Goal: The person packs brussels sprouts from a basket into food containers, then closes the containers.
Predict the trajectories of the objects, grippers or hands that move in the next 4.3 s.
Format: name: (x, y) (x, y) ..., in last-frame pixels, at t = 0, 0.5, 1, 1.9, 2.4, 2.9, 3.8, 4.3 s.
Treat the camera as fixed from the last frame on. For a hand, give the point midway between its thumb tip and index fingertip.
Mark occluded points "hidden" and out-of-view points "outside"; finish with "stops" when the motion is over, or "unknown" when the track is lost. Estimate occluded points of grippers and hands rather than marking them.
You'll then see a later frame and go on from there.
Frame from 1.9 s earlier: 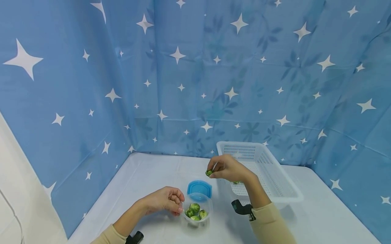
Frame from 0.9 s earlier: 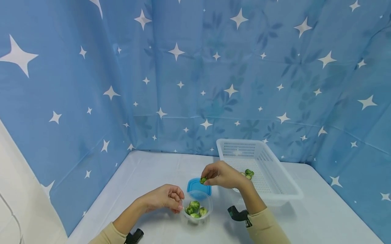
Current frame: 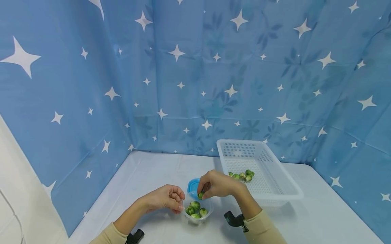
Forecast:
small dark green brussels sprout: (200, 195) (202, 201) (202, 205) (204, 209) (205, 209) (204, 205) stops
right hand: (203, 198) (204, 204) (204, 206) (206, 210) (206, 210) (201, 197) (207, 164) (212, 160)

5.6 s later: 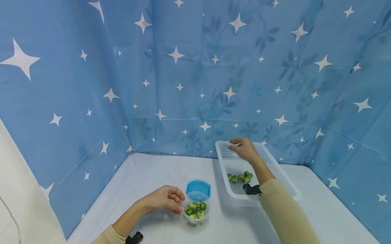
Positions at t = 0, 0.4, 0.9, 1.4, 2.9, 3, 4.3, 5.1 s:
light green brussels sprout: (230, 176) (230, 176) (230, 176) (230, 176) (229, 175) (229, 174) (227, 150) (211, 148)
right hand: (232, 144) (231, 149) (231, 160) (231, 169) (232, 177) (231, 176) (230, 150) (213, 150)

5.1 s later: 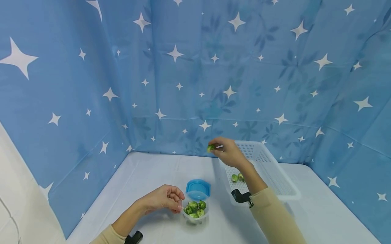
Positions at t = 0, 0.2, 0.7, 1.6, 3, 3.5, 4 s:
light green brussels sprout: (210, 148) (207, 153) (202, 165) (199, 179) (196, 199) stops
right hand: (212, 149) (209, 153) (205, 166) (201, 180) (199, 199) stops

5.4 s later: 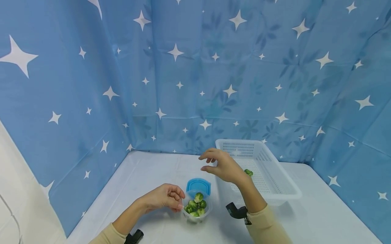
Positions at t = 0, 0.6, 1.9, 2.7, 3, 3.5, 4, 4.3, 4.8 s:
right hand: (203, 167) (210, 152) (233, 144) (239, 150) (241, 153) (245, 160) (246, 166) (244, 170) (243, 175)

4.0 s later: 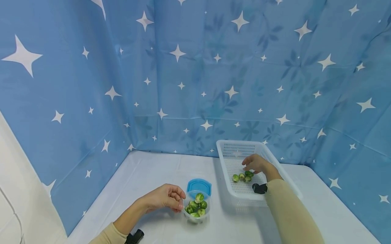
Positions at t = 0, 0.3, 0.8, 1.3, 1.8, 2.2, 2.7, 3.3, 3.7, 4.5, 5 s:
yellowish green brussels sprout: (242, 177) (242, 177) (242, 177) (241, 177) (240, 174) (239, 166) (233, 156) (224, 151) (215, 150) (212, 157) (211, 164)
right hand: (246, 167) (245, 171) (244, 176) (245, 178) (244, 175) (241, 166) (234, 157) (225, 152) (217, 151) (214, 158) (212, 167)

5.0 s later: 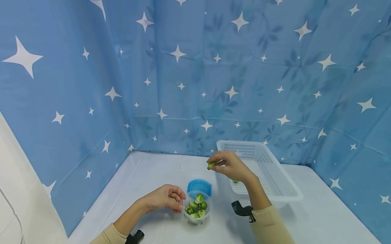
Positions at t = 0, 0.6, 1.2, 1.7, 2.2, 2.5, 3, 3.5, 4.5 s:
yellowish green brussels sprout: (211, 165) (207, 179) (202, 188) (200, 198) (201, 207) (201, 208) stops
right hand: (212, 167) (208, 181) (204, 191) (202, 200) (203, 209) stops

